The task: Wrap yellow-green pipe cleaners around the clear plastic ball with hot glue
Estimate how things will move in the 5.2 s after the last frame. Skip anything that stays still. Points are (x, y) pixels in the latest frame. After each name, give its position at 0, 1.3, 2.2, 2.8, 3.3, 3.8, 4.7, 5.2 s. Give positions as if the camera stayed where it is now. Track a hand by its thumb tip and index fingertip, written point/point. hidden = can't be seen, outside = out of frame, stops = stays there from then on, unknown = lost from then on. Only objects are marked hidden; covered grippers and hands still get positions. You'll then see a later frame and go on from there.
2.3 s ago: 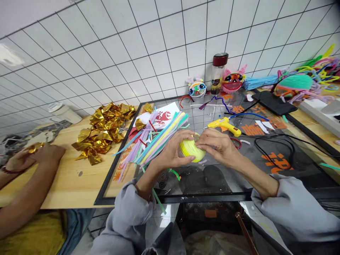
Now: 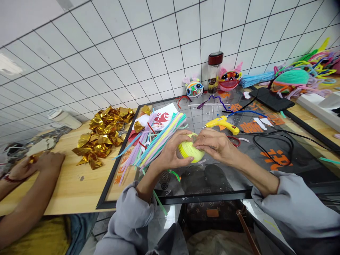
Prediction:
left hand: (194, 159)/(192, 143) (194, 159)/(192, 143) (194, 159)/(191, 140) (194, 158)/(192, 144) (194, 158)/(192, 144) (194, 157)/(192, 144) (191, 143)/(189, 143) (191, 142)/(189, 143)

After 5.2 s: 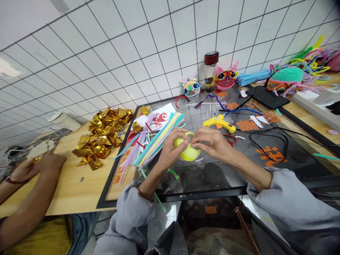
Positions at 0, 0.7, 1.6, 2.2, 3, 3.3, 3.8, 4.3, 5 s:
yellow hot glue gun: (219, 122) (219, 122) (220, 116) (212, 126) (211, 127) (211, 126) (211, 126) (212, 126) (218, 123)
right hand: (190, 146)/(191, 148) (232, 118)/(229, 121) (219, 126)/(221, 116) (213, 134)/(218, 133) (208, 134)/(224, 136) stops

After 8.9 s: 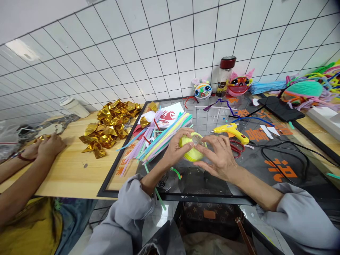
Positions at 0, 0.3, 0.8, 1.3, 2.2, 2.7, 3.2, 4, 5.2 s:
left hand: (193, 144)/(190, 140) (193, 143)/(192, 140) (193, 144)/(194, 140) (190, 140)/(190, 136) (193, 139)/(187, 135) stops
right hand: (194, 161)/(195, 147) (194, 160)/(196, 146) (194, 158)/(195, 145) (194, 157)/(195, 144) (214, 149)/(210, 156) unknown

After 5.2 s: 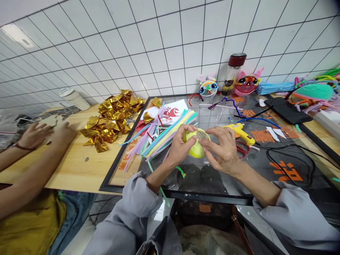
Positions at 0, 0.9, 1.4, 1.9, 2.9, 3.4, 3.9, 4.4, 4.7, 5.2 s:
right hand: (206, 147)/(199, 144) (209, 137)/(202, 134) (204, 136)/(198, 131) (193, 155)/(196, 131) (197, 156)/(199, 133) (197, 154)/(200, 133) (211, 145)/(200, 145) (209, 147)/(199, 147) (209, 146)/(200, 145) (208, 149)/(197, 146)

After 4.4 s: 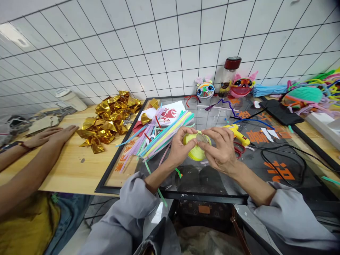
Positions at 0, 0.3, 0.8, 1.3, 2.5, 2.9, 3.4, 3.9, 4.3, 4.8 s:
left hand: (197, 140)/(190, 136) (198, 141)/(190, 136) (196, 141)/(192, 138) (195, 143)/(196, 140) (203, 159)/(200, 137) (202, 158)/(199, 137) (203, 160)/(201, 142) stops
right hand: (205, 147)/(195, 147) (206, 146)/(196, 146) (204, 150)/(194, 146) (200, 151)/(196, 146) (207, 145)/(202, 142) (205, 146)/(200, 143) (210, 138)/(201, 133) (205, 142)/(196, 138) (206, 140)/(197, 134) (205, 142)/(196, 134)

